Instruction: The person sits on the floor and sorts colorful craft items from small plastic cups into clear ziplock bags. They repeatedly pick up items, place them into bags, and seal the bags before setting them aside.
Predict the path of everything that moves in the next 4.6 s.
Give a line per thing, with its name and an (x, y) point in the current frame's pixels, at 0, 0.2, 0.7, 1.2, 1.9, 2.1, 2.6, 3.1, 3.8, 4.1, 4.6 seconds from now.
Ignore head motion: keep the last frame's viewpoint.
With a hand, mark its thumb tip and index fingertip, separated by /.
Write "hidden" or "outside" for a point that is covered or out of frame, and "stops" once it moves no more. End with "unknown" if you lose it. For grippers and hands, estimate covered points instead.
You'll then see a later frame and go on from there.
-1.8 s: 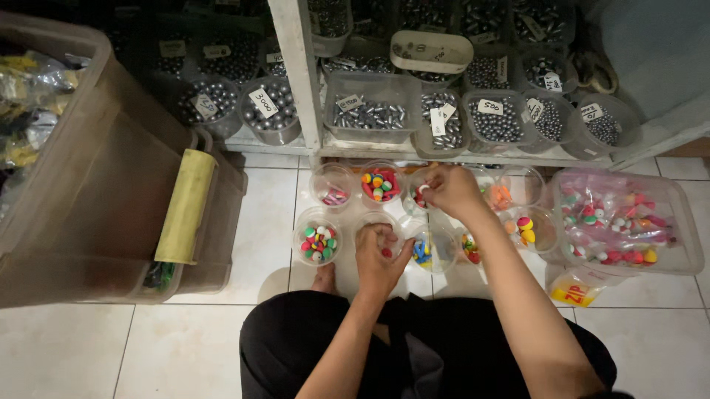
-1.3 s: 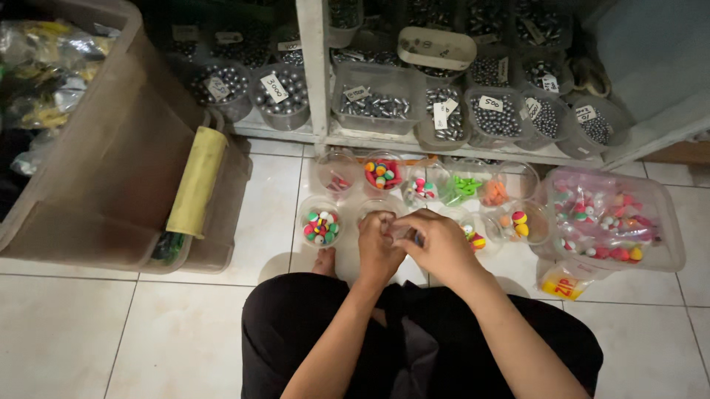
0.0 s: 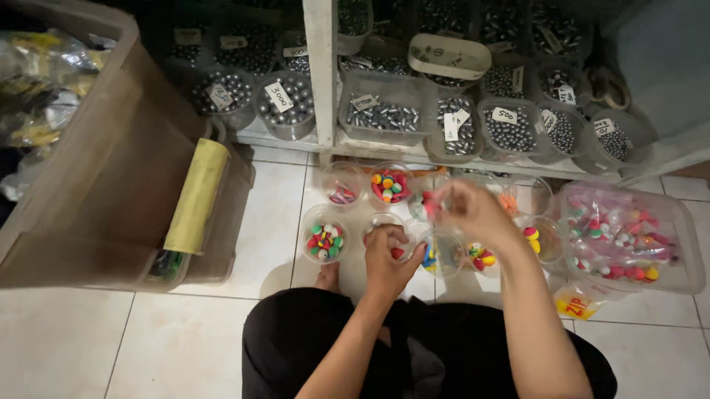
small clear ziplock bag: (404, 243) (405, 258) (407, 282) (436, 314) (466, 303) (485, 315) (499, 287) (509, 287) (501, 290) (502, 298) (503, 291)
pink foam bead: (433, 205) (406, 258) hidden hidden hidden hidden hidden hidden hidden hidden hidden
left hand: (425, 246)/(403, 241) (422, 255)/(403, 244) (428, 289)/(407, 272) (460, 328)/(435, 290) (483, 327)/(457, 275) (484, 308)/(488, 296) (478, 278)/(484, 269) (507, 271)/(506, 265) (498, 274)/(499, 272) (500, 286)/(502, 280) (494, 279)/(497, 280)
right hand: (429, 214)/(429, 200) (409, 271)/(410, 255) (409, 308)/(404, 298) (449, 333)/(440, 332) (498, 307)/(497, 302) (505, 300)/(504, 296) (536, 294)/(549, 246) (539, 273)/(539, 267) (530, 280)/(530, 280) (513, 288)/(512, 284) (527, 285)/(526, 277)

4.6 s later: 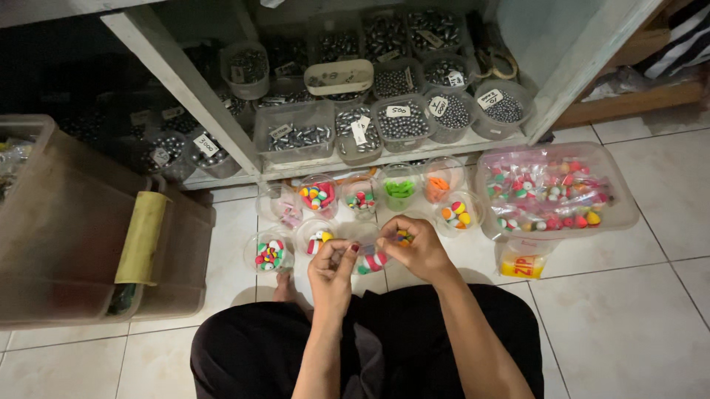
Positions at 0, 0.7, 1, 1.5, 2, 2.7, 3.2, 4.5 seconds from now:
small clear ziplock bag: (372, 256) (368, 250) (382, 236) (558, 183) (531, 174) stops
left hand: (355, 247)/(357, 247) (345, 240)/(350, 237) (349, 249)/(352, 235) (281, 255)/(283, 244) (283, 251)/(286, 243) (289, 253)/(296, 246) (287, 262)/(292, 253) (364, 261)/(375, 247)
right hand: (382, 245)/(381, 239) (383, 233)/(383, 229) (398, 219)/(398, 216) (581, 188)/(592, 177) (543, 179)/(560, 165) (544, 244)/(544, 235) (536, 264)/(535, 257) (536, 250)/(532, 250)

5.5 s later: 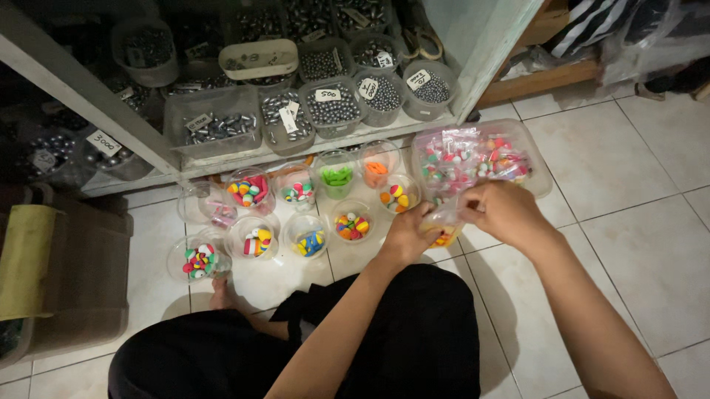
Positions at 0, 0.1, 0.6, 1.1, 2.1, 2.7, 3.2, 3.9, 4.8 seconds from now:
small clear ziplock bag: (449, 211) (450, 211) (468, 206) (459, 201) (301, 271) (291, 246) (283, 277) (263, 257) (227, 228)
pack of bags with yellow ZIP label: (442, 232) (443, 230) (450, 238) (465, 227) stops
left hand: (441, 233)/(438, 212) (441, 230)/(439, 210) (442, 232)/(441, 219) (441, 249)/(429, 220) (295, 279)/(301, 271) (281, 265)/(283, 259) (286, 276)/(283, 277) (261, 276)/(247, 233) (244, 233)/(225, 212)
right hand: (461, 212)/(464, 215) (466, 210)/(465, 208) (484, 194)/(487, 187) (475, 206)/(473, 205) (309, 253)/(304, 249) (309, 241)/(307, 234) (282, 275)/(281, 271) (278, 254)/(273, 243) (232, 216)/(221, 208)

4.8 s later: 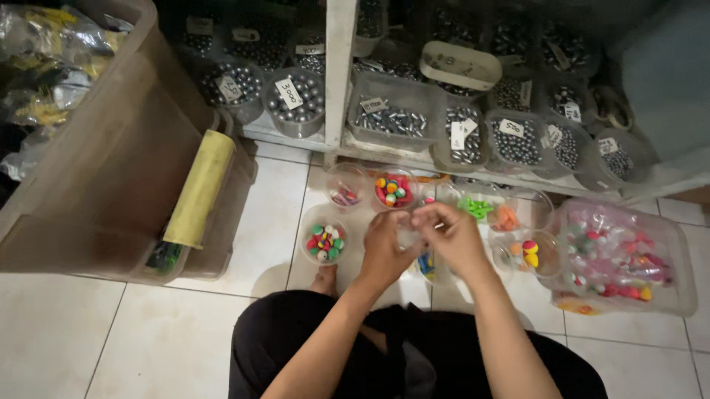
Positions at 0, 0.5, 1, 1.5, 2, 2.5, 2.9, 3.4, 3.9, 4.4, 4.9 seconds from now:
small clear ziplock bag: (407, 234) (373, 210) (389, 230) (400, 233) (404, 225) (403, 227) (403, 227) (404, 225) (402, 224) (398, 232) (401, 226)
left hand: (421, 245)/(409, 216) (393, 206)/(380, 198) (407, 232)/(396, 212) (409, 237)/(402, 222) (419, 228)/(402, 213) (419, 228)/(402, 213) (420, 229)/(403, 214) (419, 229)/(403, 213) (417, 228)/(400, 213) (410, 240)/(401, 218) (415, 230)/(398, 213)
right hand: (418, 225)/(413, 213) (401, 198)/(400, 187) (392, 234)/(392, 226) (403, 239)/(395, 234) (444, 198)/(445, 197) (440, 192)/(440, 190) (440, 191)/(438, 191) (447, 211)/(451, 199) (432, 207)/(435, 200) (394, 241)/(394, 236) (451, 203)/(446, 200)

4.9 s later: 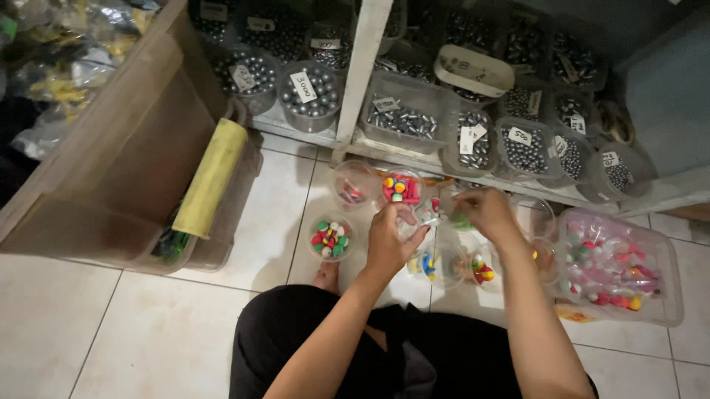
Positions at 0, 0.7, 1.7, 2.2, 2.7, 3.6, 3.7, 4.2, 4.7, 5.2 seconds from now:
small clear ziplock bag: (413, 225) (416, 222) (409, 228) (413, 224) (415, 222) (418, 245) (417, 248) (466, 321) (485, 324) (490, 318)
left hand: (426, 230)/(410, 213) (430, 229)/(413, 210) (425, 234)/(411, 216) (430, 227)/(411, 211) (432, 227)/(414, 213) (428, 253)/(421, 227) (429, 260)/(420, 231) (472, 317)/(470, 270) (489, 325)/(483, 311) (492, 309)/(495, 307)
right hand: (460, 205)/(455, 202) (457, 199)/(450, 186) (451, 234)/(432, 216) (431, 205)/(438, 202) (438, 207)/(440, 210) (415, 253)/(414, 243) (417, 261)/(410, 255) (485, 303)/(479, 299) (497, 313)/(497, 299) (508, 310)/(509, 303)

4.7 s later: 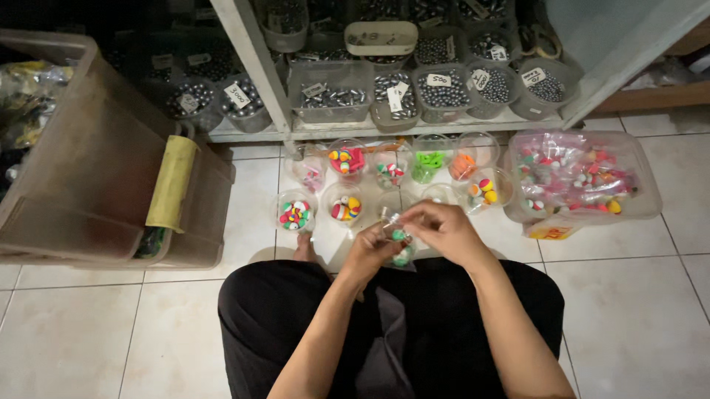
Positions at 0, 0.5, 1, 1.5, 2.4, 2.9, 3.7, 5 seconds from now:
small clear ziplock bag: (399, 242) (414, 238) (418, 241) (424, 242) (416, 234) (418, 228) (545, 155) (580, 155)
left hand: (408, 243)/(402, 233) (411, 230)/(414, 228) (409, 230)/(409, 225) (414, 227)/(412, 225) (400, 222)/(401, 223) (393, 229)/(401, 222) (352, 218)/(365, 213) (529, 245)/(528, 237)
right hand: (402, 228)/(398, 215) (425, 228)/(426, 221) (422, 229)/(424, 224) (421, 232)/(421, 227) (429, 224)/(430, 220) (432, 221)/(432, 219) (564, 158)/(566, 153) (574, 235)/(566, 233)

